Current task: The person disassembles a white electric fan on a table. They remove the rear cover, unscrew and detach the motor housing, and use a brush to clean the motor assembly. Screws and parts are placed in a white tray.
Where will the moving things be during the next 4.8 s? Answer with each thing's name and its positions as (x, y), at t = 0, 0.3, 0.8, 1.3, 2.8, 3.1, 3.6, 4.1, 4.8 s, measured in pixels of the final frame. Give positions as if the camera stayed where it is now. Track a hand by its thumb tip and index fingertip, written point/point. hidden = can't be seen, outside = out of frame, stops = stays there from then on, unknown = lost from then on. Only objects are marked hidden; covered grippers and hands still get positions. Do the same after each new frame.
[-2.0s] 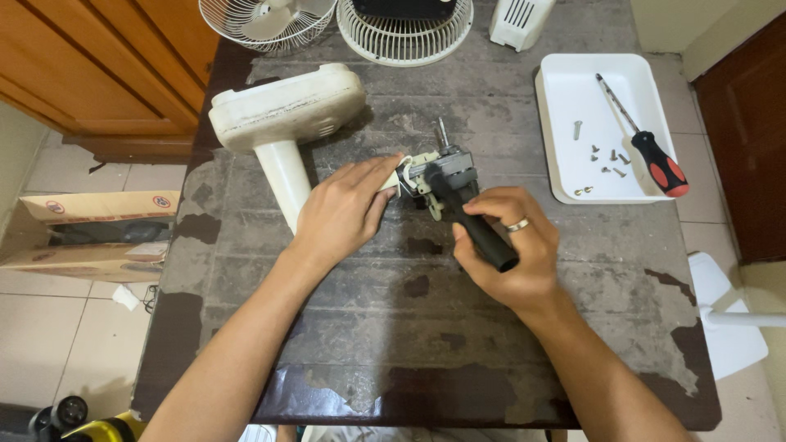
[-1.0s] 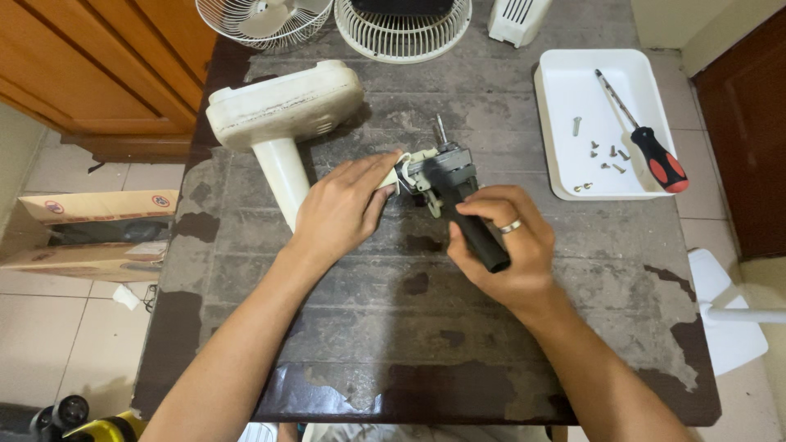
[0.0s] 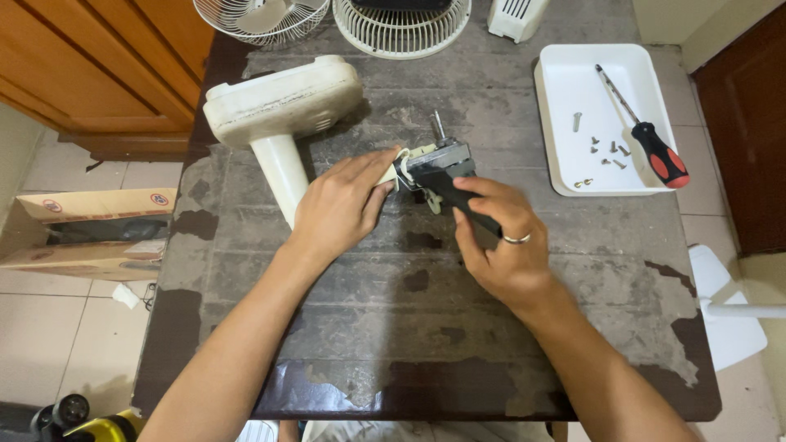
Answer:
black cleaning brush: (464, 201) (463, 202) (468, 197) (469, 195) (521, 168) (531, 162) (518, 170) (500, 180) (501, 177)
right hand: (457, 208)/(484, 198) (455, 206)/(485, 198) (459, 205)/(492, 195) (463, 204)/(496, 194) (517, 178)/(562, 160) (527, 173)/(576, 156) (512, 181)/(559, 166) (501, 192)/(546, 175) (494, 189)/(533, 178)

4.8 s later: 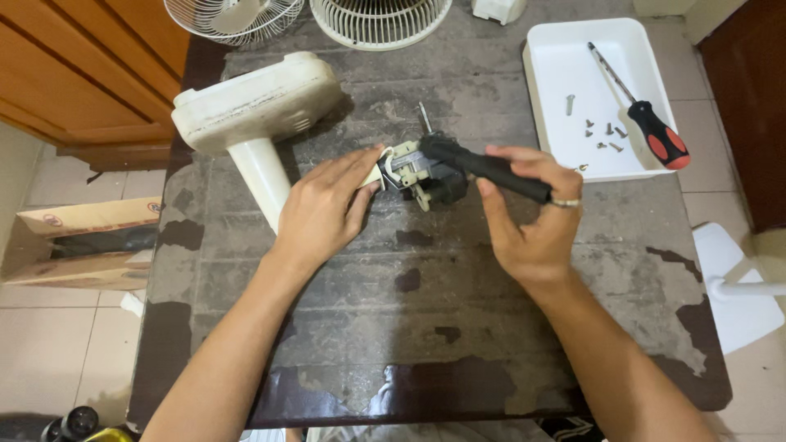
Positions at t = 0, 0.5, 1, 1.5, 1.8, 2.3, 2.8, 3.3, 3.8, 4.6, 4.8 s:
black cleaning brush: (485, 168) (465, 99) (452, 111) (467, 115) (474, 151) (473, 155) (491, 151) (499, 146) (499, 143) (491, 143) (486, 144)
right hand: (479, 181)/(519, 167) (460, 107)/(476, 69) (448, 121)/(457, 93) (455, 120)/(475, 96) (453, 150)/(482, 130) (454, 161)/(471, 146) (472, 164)/(471, 140) (482, 159)/(479, 137) (482, 161)/(475, 136) (474, 165)/(466, 139) (466, 161)/(462, 140)

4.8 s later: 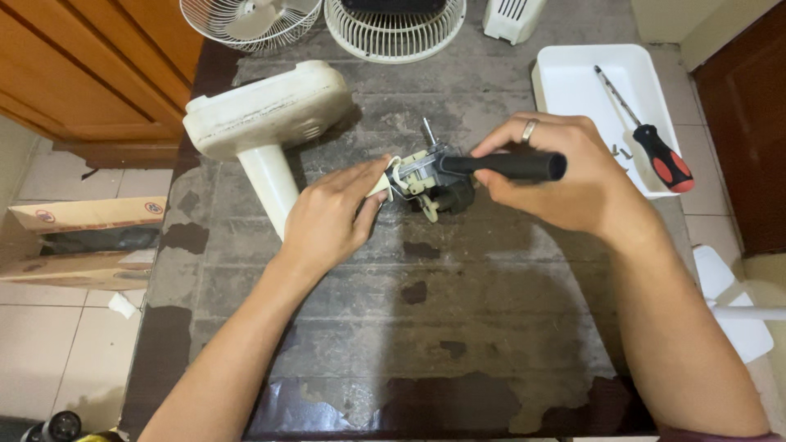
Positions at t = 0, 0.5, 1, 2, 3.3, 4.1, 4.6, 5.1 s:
black cleaning brush: (502, 165) (494, 166) (495, 158) (459, 192) (459, 191) (448, 193) (455, 193) (456, 198)
right hand: (481, 180)/(478, 159) (479, 181)/(486, 159) (477, 176)/(482, 156) (442, 208)/(445, 185) (439, 204)/(448, 182) (433, 202)/(442, 180) (436, 202)/(445, 178) (438, 208)/(444, 186)

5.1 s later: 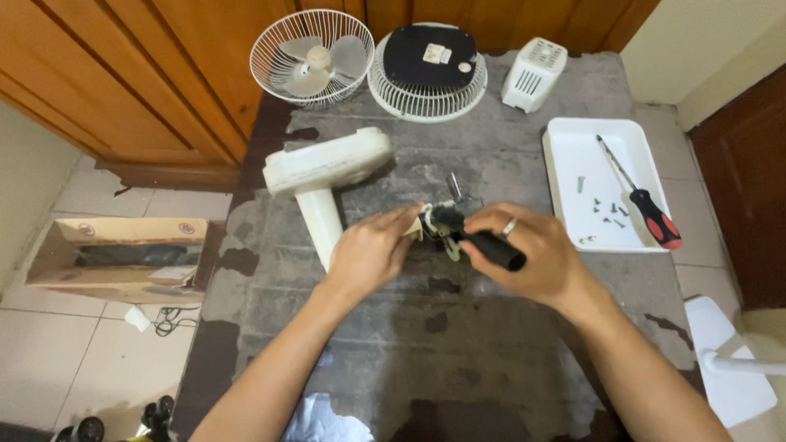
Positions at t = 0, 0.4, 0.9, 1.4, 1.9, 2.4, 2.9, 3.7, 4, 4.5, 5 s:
black cleaning brush: (480, 241) (482, 243) (478, 239) (478, 241) (481, 244) (478, 243) (482, 241) (500, 234) (498, 235) (488, 234) (474, 242)
right hand: (465, 248)/(471, 230) (462, 250)/(473, 235) (459, 246)/(469, 231) (460, 248)/(468, 232) (460, 249)/(470, 234) (460, 249)/(470, 234) (463, 244)/(473, 231) (484, 236)/(493, 226) (480, 236)/(488, 225) (469, 239)/(477, 224) (455, 251)/(467, 235)

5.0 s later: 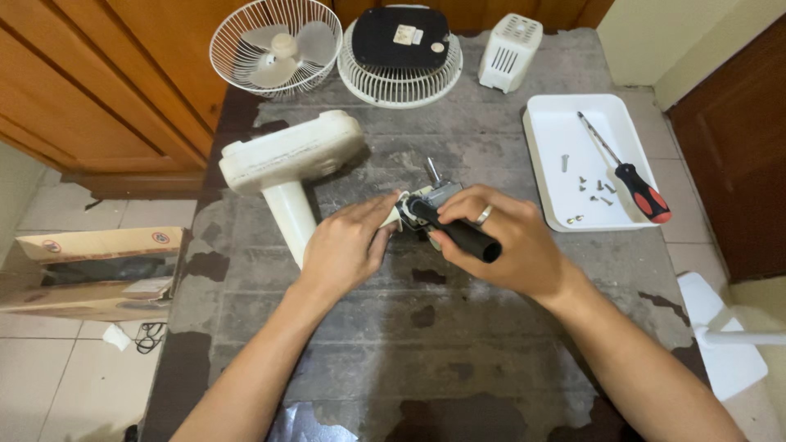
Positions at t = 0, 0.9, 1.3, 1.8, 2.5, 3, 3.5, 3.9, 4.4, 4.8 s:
black cleaning brush: (456, 228) (460, 225) (480, 214) (487, 213) (492, 207) (508, 196) (512, 192) (513, 185) (504, 193) (502, 196)
right hand: (436, 239)/(448, 221) (438, 231)/(449, 216) (461, 216)/(471, 205) (467, 217)/(476, 205) (479, 217)/(481, 204) (491, 205)/(495, 192) (495, 200)/(498, 186) (497, 193)/(501, 180) (485, 203)/(488, 190) (483, 205)/(486, 193)

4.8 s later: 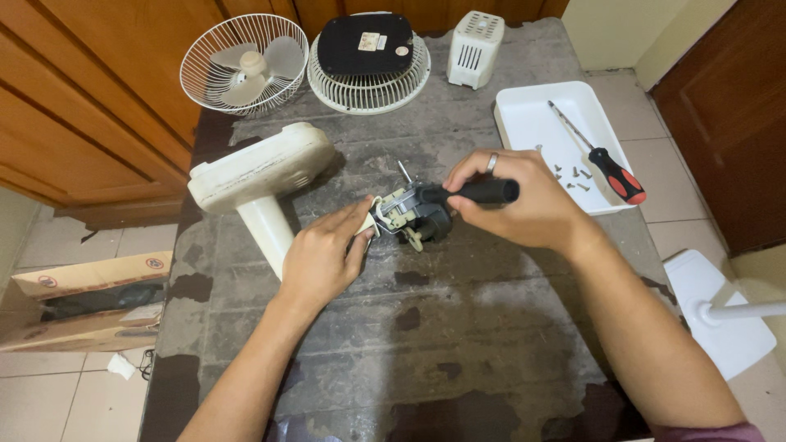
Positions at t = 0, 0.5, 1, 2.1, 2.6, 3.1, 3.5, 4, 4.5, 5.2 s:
black cleaning brush: (470, 193) (467, 194) (458, 195) (434, 212) (431, 224) (434, 217) (436, 217) (430, 226) (452, 209) (448, 211)
right hand: (453, 203)/(454, 191) (449, 204)/(452, 191) (437, 198)/(446, 187) (416, 220)/(423, 205) (411, 229)/(418, 212) (413, 223)/(423, 208) (414, 223)/(423, 209) (412, 230)/(419, 216) (432, 206)/(440, 200) (427, 208)/(438, 202)

